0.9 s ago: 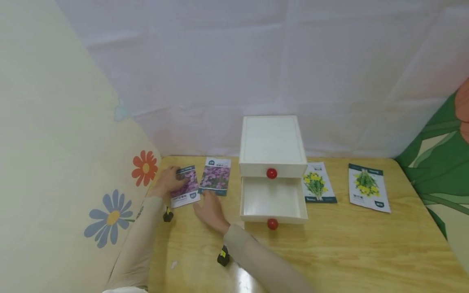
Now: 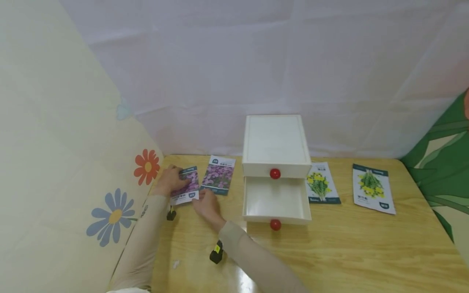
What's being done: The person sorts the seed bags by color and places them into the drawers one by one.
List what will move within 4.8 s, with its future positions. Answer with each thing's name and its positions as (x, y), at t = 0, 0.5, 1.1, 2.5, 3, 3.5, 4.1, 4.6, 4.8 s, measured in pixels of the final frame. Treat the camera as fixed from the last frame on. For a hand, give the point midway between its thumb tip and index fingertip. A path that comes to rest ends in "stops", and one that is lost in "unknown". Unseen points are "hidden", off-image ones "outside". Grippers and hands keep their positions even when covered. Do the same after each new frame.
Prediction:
purple flower seed packet: (186, 186) (184, 191) (184, 193) (176, 191) (176, 193) (179, 198) (188, 201) (204, 204) (215, 205)
left hand: (186, 176) (180, 177) (172, 178) (155, 180) (155, 183) (159, 190) (165, 197) (180, 202) (189, 202)
right hand: (196, 198) (198, 198) (204, 194) (197, 194) (200, 196) (205, 198) (215, 200) (234, 206) (246, 208)

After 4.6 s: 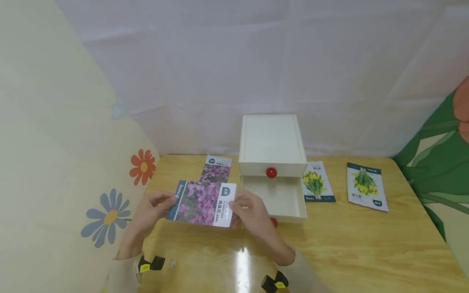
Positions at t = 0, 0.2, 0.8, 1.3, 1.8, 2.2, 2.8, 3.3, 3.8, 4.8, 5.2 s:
purple flower seed packet: (202, 203) (212, 204) (230, 204) (243, 208) (257, 205) (264, 204) (269, 199) (271, 195) (272, 191) (270, 185) (270, 183)
left hand: (177, 202) (186, 202) (202, 202) (214, 206) (226, 208) (233, 209) (239, 207) (243, 203) (244, 199) (244, 188) (244, 187)
right hand: (231, 205) (243, 207) (261, 208) (275, 211) (289, 208) (297, 205) (301, 208) (305, 202) (304, 197) (301, 191) (299, 188)

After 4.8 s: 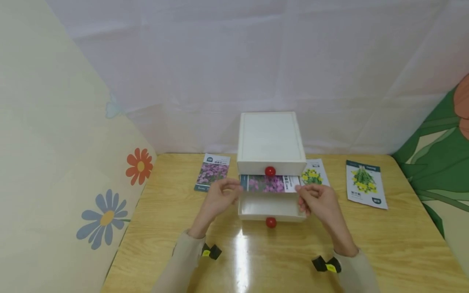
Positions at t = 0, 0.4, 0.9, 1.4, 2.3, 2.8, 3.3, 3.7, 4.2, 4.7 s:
left hand: (243, 188) (244, 186) (244, 184) (244, 184) (228, 181) (218, 174) (216, 168) (214, 163) (215, 159) (218, 161)
right hand: (301, 190) (299, 187) (299, 184) (298, 184) (283, 196) (233, 225) (213, 231) (211, 223) (214, 203) (216, 199)

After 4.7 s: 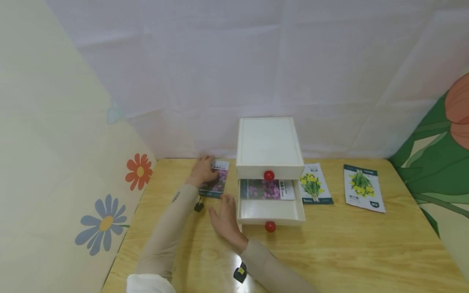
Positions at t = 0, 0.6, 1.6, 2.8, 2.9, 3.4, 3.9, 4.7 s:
purple flower seed packet: (215, 179) (214, 181) (208, 187) (198, 195) (198, 196) (192, 201) (188, 202) (193, 202)
left hand: (217, 165) (214, 169) (199, 170) (181, 181) (180, 182) (171, 187) (166, 189) (164, 193)
right hand: (216, 203) (220, 198) (221, 198) (213, 206) (212, 208) (208, 212) (206, 211) (218, 206)

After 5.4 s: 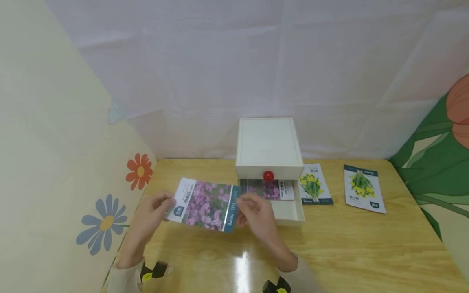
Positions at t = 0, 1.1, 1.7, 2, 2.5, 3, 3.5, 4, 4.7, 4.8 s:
purple flower seed packet: (203, 205) (235, 210) (243, 210) (245, 210) (253, 210) (260, 208) (268, 206) (268, 202) stops
left hand: (176, 201) (204, 214) (212, 214) (215, 214) (222, 214) (230, 213) (239, 217) stops
right hand: (238, 203) (271, 206) (278, 216) (281, 219) (288, 218) (295, 218) (303, 216) stops

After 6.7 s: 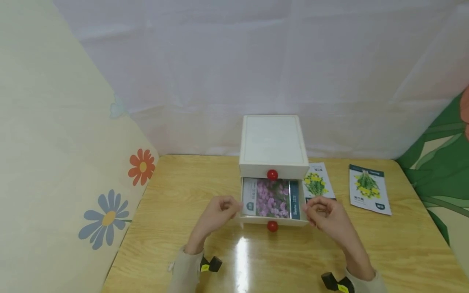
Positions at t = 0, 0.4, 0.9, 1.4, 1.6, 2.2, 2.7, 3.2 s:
left hand: (243, 209) (242, 194) (242, 174) (244, 166) stops
right hand: (308, 209) (296, 212) (270, 228) (267, 230) (268, 230) (268, 230) (268, 229) (268, 225)

